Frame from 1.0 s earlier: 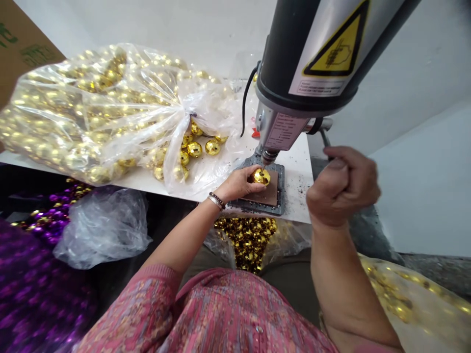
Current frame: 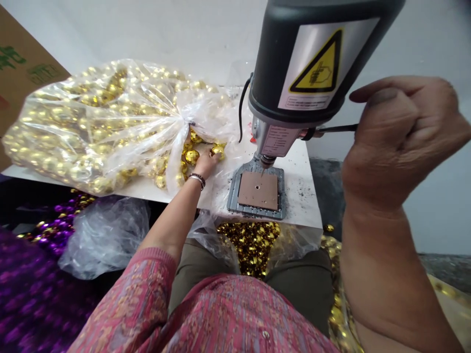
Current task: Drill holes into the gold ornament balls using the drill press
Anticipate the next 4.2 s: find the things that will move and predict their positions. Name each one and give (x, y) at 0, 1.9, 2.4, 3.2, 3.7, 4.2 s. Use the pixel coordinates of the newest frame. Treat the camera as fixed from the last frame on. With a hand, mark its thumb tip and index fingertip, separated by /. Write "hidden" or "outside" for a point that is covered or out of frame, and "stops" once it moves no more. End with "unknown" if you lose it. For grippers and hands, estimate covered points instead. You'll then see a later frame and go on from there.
drill press lever with red grip: (346, 128) (345, 99) (339, 140) (331, 158) (339, 139) (339, 134)
gold ornament ball: (217, 152) (261, 182) (260, 182) (261, 183) (259, 183) (263, 252)
left hand: (221, 155)/(218, 149) (260, 192)/(261, 174) (261, 193)/(261, 174) (261, 193)/(264, 180) (261, 193)/(261, 178) (228, 180)/(229, 168)
right hand: (390, 89)/(342, 94) (410, 0)/(384, 47) (365, 132)/(340, 108) (338, 168)/(322, 145) (370, 135)/(332, 124) (381, 110)/(335, 104)

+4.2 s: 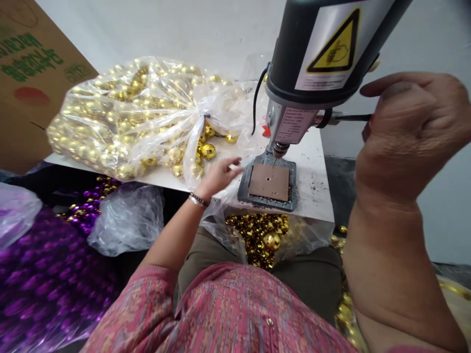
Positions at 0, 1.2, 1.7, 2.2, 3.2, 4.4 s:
drill press lever with red grip: (356, 118) hidden hidden (367, 96) (343, 142) (359, 110)
gold ornament ball: (208, 151) (262, 168) (267, 170) (271, 173) (272, 173) hidden
left hand: (240, 170)/(241, 159) (266, 172)/(264, 169) (269, 179)/(266, 166) (269, 184)/(268, 162) (271, 184)/(272, 165) (173, 161)/(183, 164)

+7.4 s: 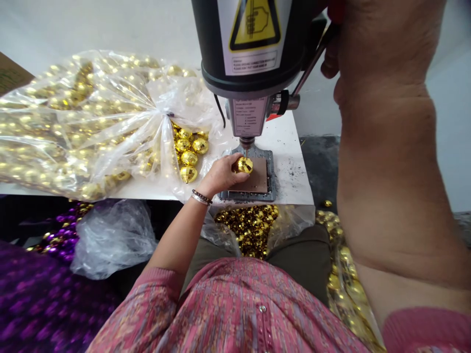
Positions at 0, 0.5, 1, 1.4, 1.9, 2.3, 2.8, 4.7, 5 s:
drill press lever with red grip: hidden hidden (316, 70) (308, 124) (301, 126) (303, 114) (308, 97) hidden hidden
gold ornament ball: (244, 166) (244, 163) (248, 167) (249, 167) (249, 167) (249, 167) (251, 211) hidden hidden
gold ornament ball: (188, 174) (188, 174) (188, 174) (188, 174) (188, 174) (188, 174) (188, 174) (244, 166) (248, 167)
left hand: (245, 175)/(245, 165) (246, 172)/(246, 166) (250, 179)/(250, 158) (250, 179)/(251, 160) (252, 179)/(252, 164) (252, 179)/(251, 165) (251, 218)/(248, 195) (248, 175)/(240, 161) (252, 177)/(247, 157)

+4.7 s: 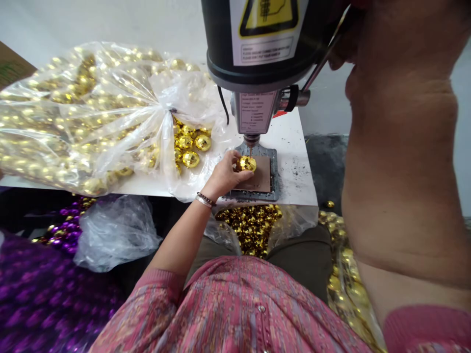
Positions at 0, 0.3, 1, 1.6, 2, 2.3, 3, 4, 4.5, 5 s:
drill press lever with red grip: hidden hidden (317, 117) (306, 124) (327, 80) (326, 84) (325, 88) (321, 103) (316, 123) (306, 128)
gold ornament ball: (247, 165) (250, 165) (252, 165) (252, 165) (250, 190) hidden hidden hidden hidden hidden
gold ornament ball: (191, 159) (191, 159) (191, 159) (191, 159) (191, 159) (184, 153) (230, 166) (250, 165) stops
left hand: (251, 173)/(242, 159) (254, 176)/(250, 155) (254, 177)/(250, 155) (255, 176)/(253, 158) (255, 203)/(253, 178) (195, 157)/(195, 149) (237, 166)/(235, 164) (254, 175)/(248, 154) stops

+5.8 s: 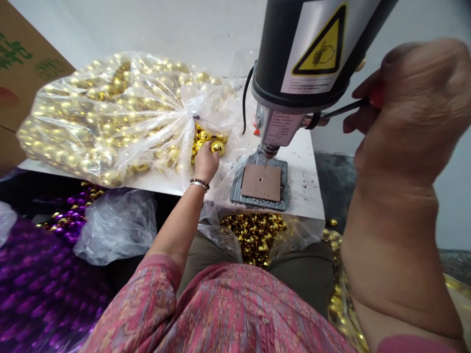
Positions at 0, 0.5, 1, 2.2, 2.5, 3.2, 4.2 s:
drill press lever with red grip: (350, 107) (349, 110) (354, 82) (344, 129) (341, 138) (329, 143) (348, 110)
gold ornament ball: (217, 148) (224, 151) (251, 170) (263, 174) (264, 174) (263, 175) hidden
left hand: (217, 154)/(216, 142) (228, 157)/(226, 153) (254, 176)/(253, 168) (265, 184)/(262, 165) (265, 184)/(264, 168) (265, 185)/(264, 166) (202, 147)/(200, 136)
right hand: (405, 35)/(362, 84) (398, 46)/(367, 91) (364, 7)/(365, 43) (357, 125)/(367, 137) (346, 143)/(342, 153) (343, 153)/(331, 155) (398, 58)/(370, 92)

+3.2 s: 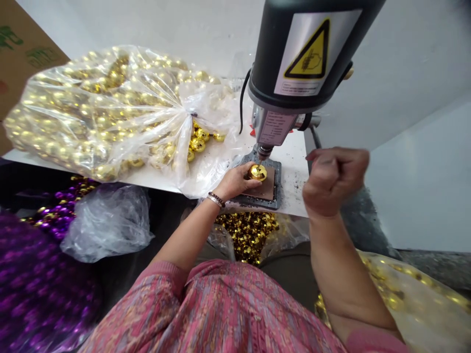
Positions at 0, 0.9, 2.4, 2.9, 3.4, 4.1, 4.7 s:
drill press lever with red grip: (318, 144) (335, 114) (338, 92) (339, 95) (330, 140) (312, 149) (336, 112)
gold ornament ball: hidden hidden (254, 172) (257, 173) (257, 173) (257, 173) (260, 216)
left hand: (259, 183)/(258, 166) (198, 145)/(196, 133) (255, 178)/(254, 167) (259, 181)/(258, 164) (259, 182)/(258, 164) (259, 182)/(260, 166) (255, 207)/(256, 188)
right hand: (330, 153)/(319, 155) (378, 69)/(355, 98) outside/(356, 52) (379, 22)/(365, 64) (330, 144)/(326, 151) (313, 165)/(308, 163) (380, 53)/(365, 88)

